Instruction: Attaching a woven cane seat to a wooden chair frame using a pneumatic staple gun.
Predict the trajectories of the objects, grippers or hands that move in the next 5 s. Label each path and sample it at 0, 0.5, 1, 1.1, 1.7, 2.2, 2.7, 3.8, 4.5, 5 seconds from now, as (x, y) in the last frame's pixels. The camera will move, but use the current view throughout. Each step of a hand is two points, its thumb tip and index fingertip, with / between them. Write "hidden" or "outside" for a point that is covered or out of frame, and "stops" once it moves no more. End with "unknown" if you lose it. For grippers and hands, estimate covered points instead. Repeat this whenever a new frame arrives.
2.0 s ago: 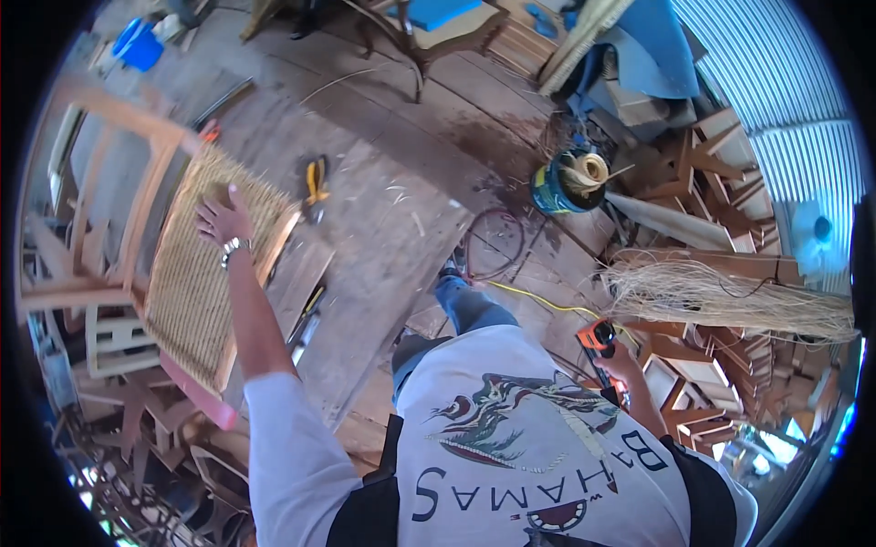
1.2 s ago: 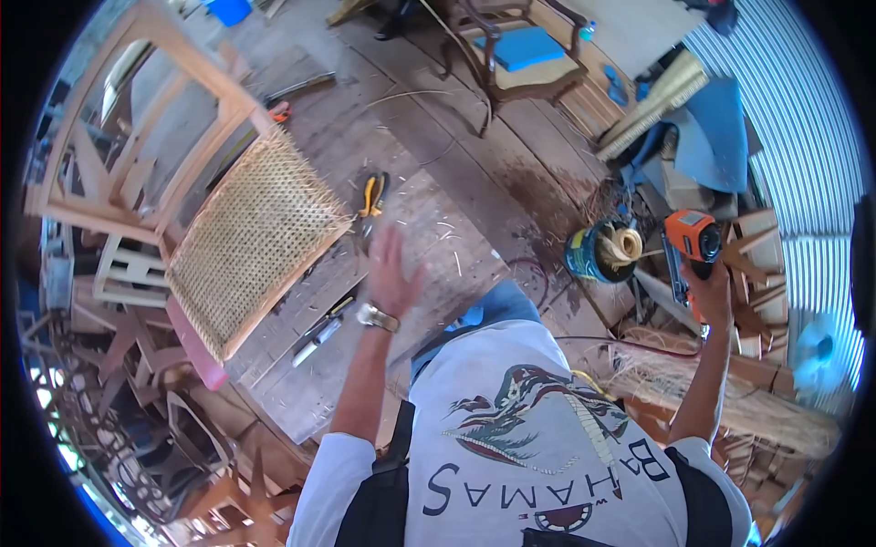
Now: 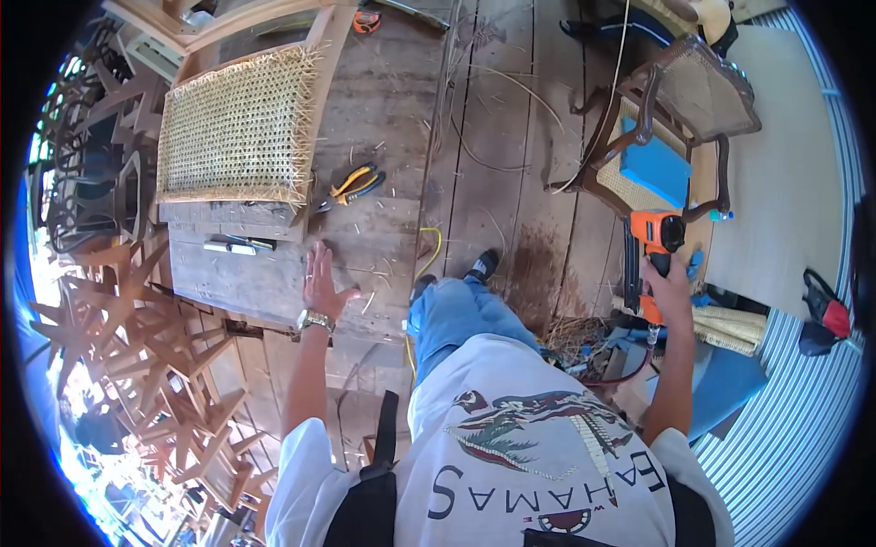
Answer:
orange pneumatic staple gun: (653, 253) (626, 175) (480, 111) (441, 108) (378, 91) (366, 83) (355, 85) stops
left hand: (356, 294)/(326, 248) (363, 297)/(332, 250) (370, 224)/(360, 215) (352, 221)/(344, 216) (387, 201)/(366, 191) (310, 164)/(336, 130) (314, 116)/(334, 106) (364, 138)/(379, 136) (462, 390)/(468, 381) (574, 390)/(578, 376)
right hand: (644, 262)/(649, 254) (616, 184)/(622, 181) (499, 132)/(485, 105) (459, 130)/(438, 90) (407, 112)/(372, 85) (386, 88)/(369, 63) (318, 75)/(324, 82) (362, 116)/(381, 123) (324, 310)/(308, 285) (327, 309)/(305, 283)

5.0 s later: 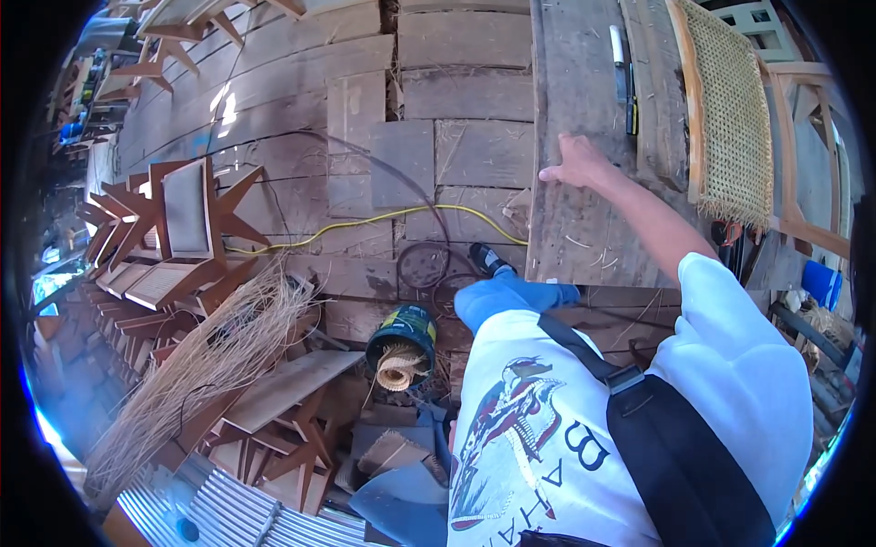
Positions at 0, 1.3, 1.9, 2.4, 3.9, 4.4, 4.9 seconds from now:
orange tape measure: hidden hidden hidden hidden (739, 224) (718, 344) (620, 227)
left hand: (439, 424)/(449, 421) (361, 54)/(365, 61) outside outside outside outside (516, 1)/outside
right hand: (546, 177)/(567, 147) (535, 199)/(559, 183) (512, 187)/(542, 194) (530, 182)/(548, 202) (734, 218)/(752, 222) (726, 329)/(723, 339) (631, 261)/(632, 234)

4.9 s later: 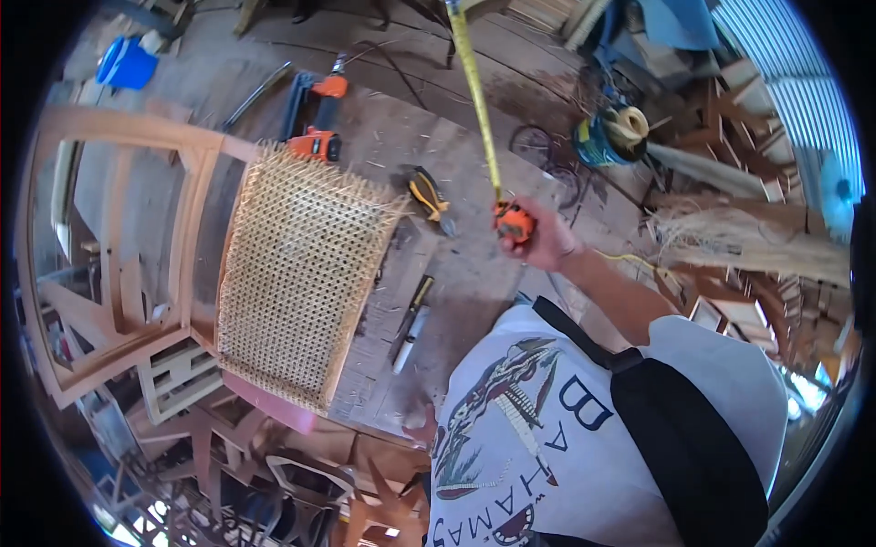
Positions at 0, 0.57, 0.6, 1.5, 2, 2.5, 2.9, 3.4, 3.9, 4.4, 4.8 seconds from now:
orange tape measure: (513, 223) (505, 361) (500, 368) (445, 440) (462, 430) (469, 437) (474, 427) (454, 368) (434, 305) stops
left hand: (438, 399)/(399, 417) (426, 397)/(402, 407) (427, 399)/(401, 405) (466, 432)/(433, 414) (472, 423)/(461, 403) (476, 430)/(466, 416) (480, 418)/(463, 399) (435, 386)/(416, 379) (428, 371)/(400, 385) (440, 371)/(408, 391) (453, 362)/(408, 388)
right hand: (519, 192)/(498, 209) (488, 324)/(487, 331) (483, 332)/(485, 340) (437, 404)/(434, 410) (445, 398)/(446, 399) (453, 402)/(458, 402) (461, 394)/(458, 393) (473, 332)/(439, 328) (481, 252)/(457, 242) (344, 107)/(330, 95) (223, 223)/(214, 225)

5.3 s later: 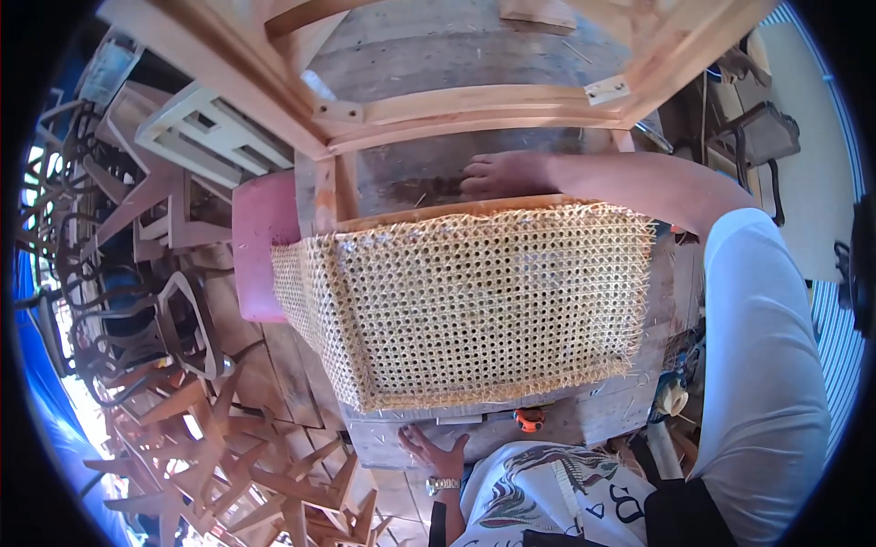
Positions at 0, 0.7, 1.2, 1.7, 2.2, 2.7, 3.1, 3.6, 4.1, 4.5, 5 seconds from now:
yellow and green pruning shears: (486, 174) (502, 162) (656, 388) (561, 482) (512, 469) (497, 477) (531, 454) (444, 459) (466, 441) (464, 437) (476, 459)
left hand: (466, 439)/(407, 425) (468, 435)/(411, 419) (447, 432)/(407, 414) (399, 424)/(378, 407) (339, 413)/(358, 397) (380, 429)/(389, 418) (331, 399)/(345, 392) (339, 407)/(345, 391) (449, 409)/(456, 394) (425, 412)/(429, 402) (438, 427)/(426, 413)
right hand: (491, 192)/(465, 194) (523, 164)/(521, 140) (663, 361)/(644, 349) (580, 451)/(505, 473) (553, 455)/(498, 443) (517, 475)/(480, 439) (532, 452)/(519, 433) (442, 471)/(448, 435) (463, 448)/(460, 430) (465, 446)/(462, 427) (501, 448)/(502, 430)

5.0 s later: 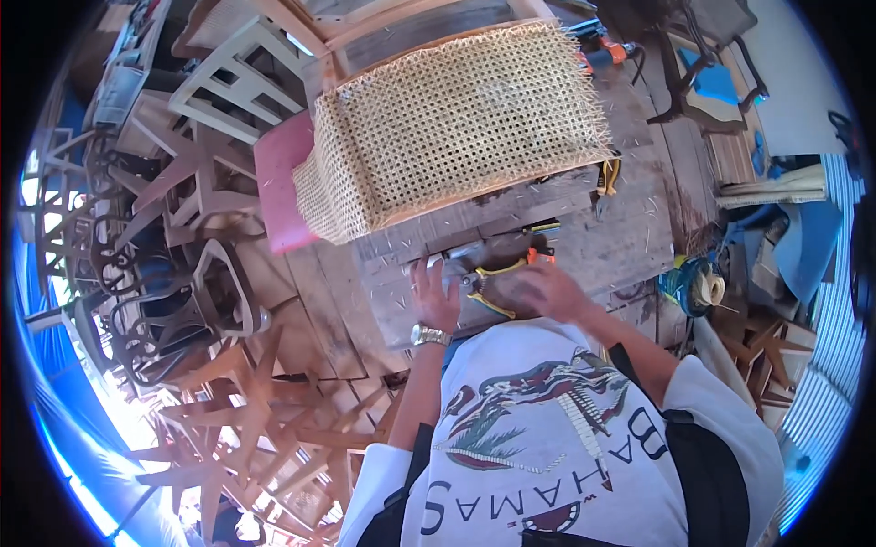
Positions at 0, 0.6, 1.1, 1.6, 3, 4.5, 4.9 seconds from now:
left hand: (455, 280)/(439, 261) (467, 278)/(463, 255) (556, 282)/(554, 252) (577, 283)/(554, 246) (679, 312)/(672, 315) (394, 319)/(377, 315) (565, 216)/(537, 206)
right hand: (525, 298)/(521, 276) (579, 436)/(576, 439) (597, 410)/(595, 408) (711, 317)/(711, 317) (695, 131)/(693, 129) (632, 199)/(622, 141) (630, 200)/(626, 141)

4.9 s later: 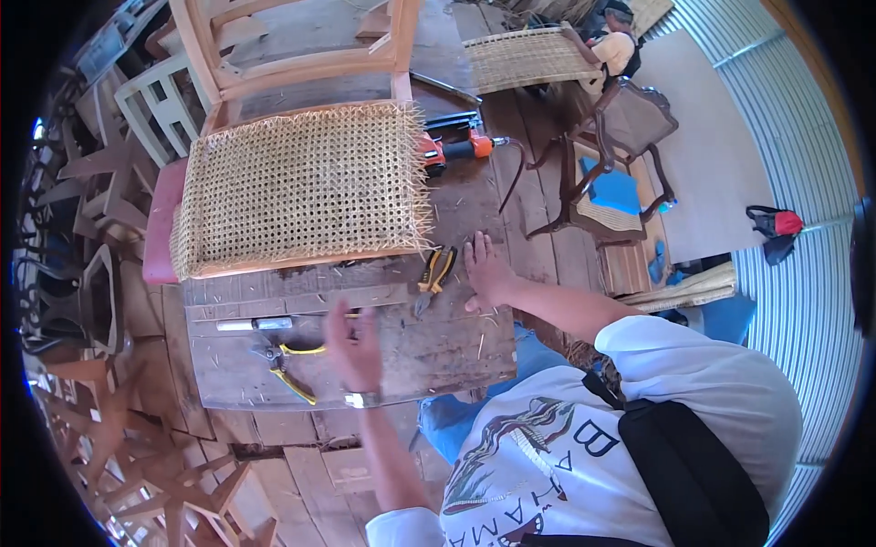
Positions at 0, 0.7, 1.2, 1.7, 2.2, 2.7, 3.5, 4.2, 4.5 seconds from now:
left hand: (366, 315)/(341, 301) (475, 342)/(441, 332) (414, 415)/(394, 402) (343, 442)/(324, 432) (269, 376)/(250, 368) (268, 366)/(249, 352) (275, 393)/(256, 376) (287, 397)/(264, 387) (290, 390)/(266, 379)
right hand: (469, 307)/(471, 244) (461, 306)/(456, 248) (475, 299)/(467, 239) (479, 296)/(468, 238) (480, 304)/(468, 247) (470, 315)/(474, 270) (481, 307)/(479, 280) (479, 244)/(485, 215) (473, 287)/(472, 256)

